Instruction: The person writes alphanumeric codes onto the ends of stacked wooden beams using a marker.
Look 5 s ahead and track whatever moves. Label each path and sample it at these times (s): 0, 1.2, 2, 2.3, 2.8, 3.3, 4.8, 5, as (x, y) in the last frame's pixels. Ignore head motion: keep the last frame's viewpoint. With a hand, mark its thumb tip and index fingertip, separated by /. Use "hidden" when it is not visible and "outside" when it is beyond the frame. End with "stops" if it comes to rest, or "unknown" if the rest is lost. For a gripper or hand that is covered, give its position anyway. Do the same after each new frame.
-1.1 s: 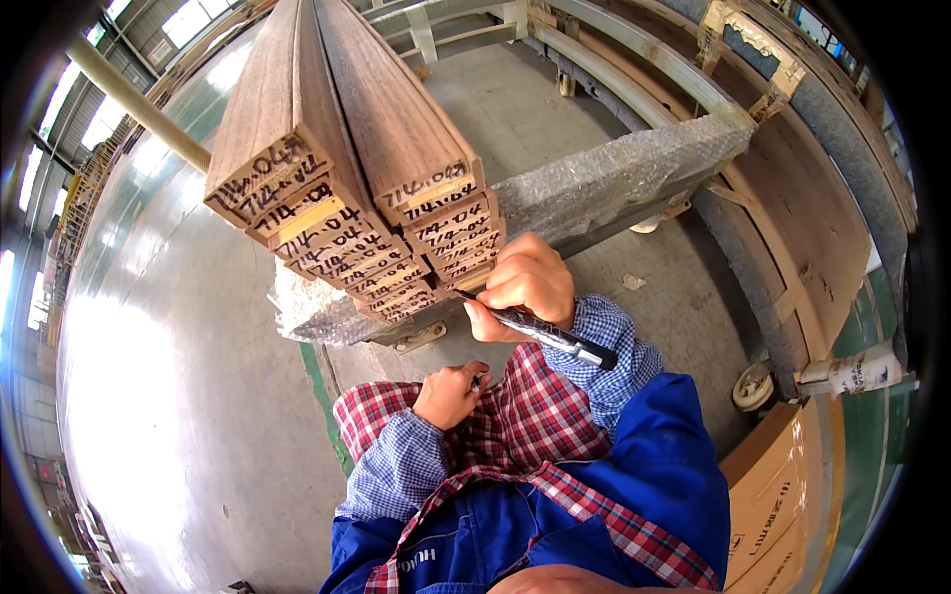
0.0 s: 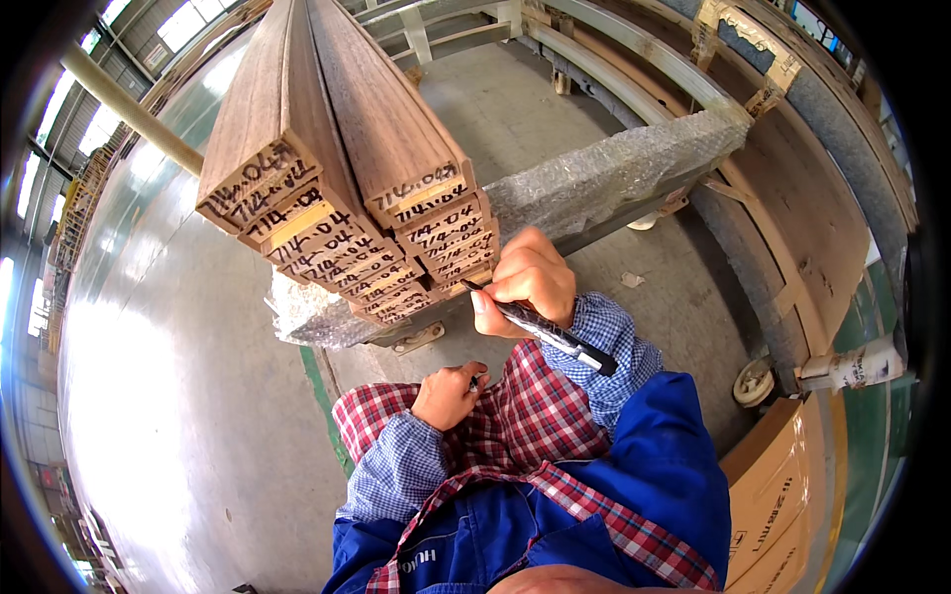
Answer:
right hand: (471, 291)/(500, 290) (486, 286)/(514, 285) (491, 279)/(519, 282) (481, 302)/(509, 297) (459, 314)/(485, 304) (466, 308)/(493, 302) (479, 300)/(506, 299) (481, 296)/(506, 296)

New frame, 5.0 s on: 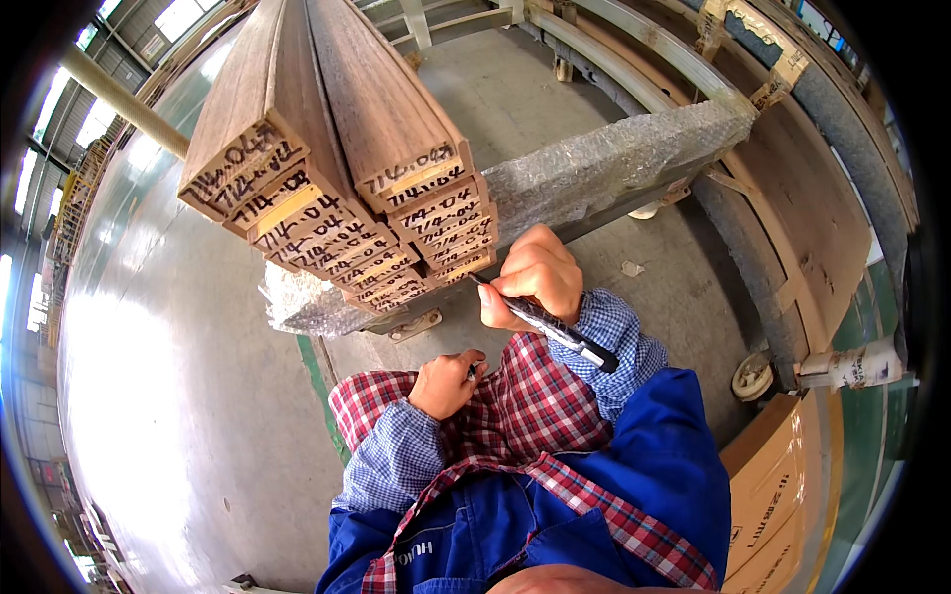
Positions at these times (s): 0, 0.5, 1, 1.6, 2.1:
black and silver marker pen: (544, 322) (552, 318) (555, 319) (560, 313) (563, 314)
right hand: (479, 283)/(504, 283) (486, 281)/(513, 280) (487, 280)/(516, 280) (495, 271)/(524, 273) (502, 271)/(529, 274)

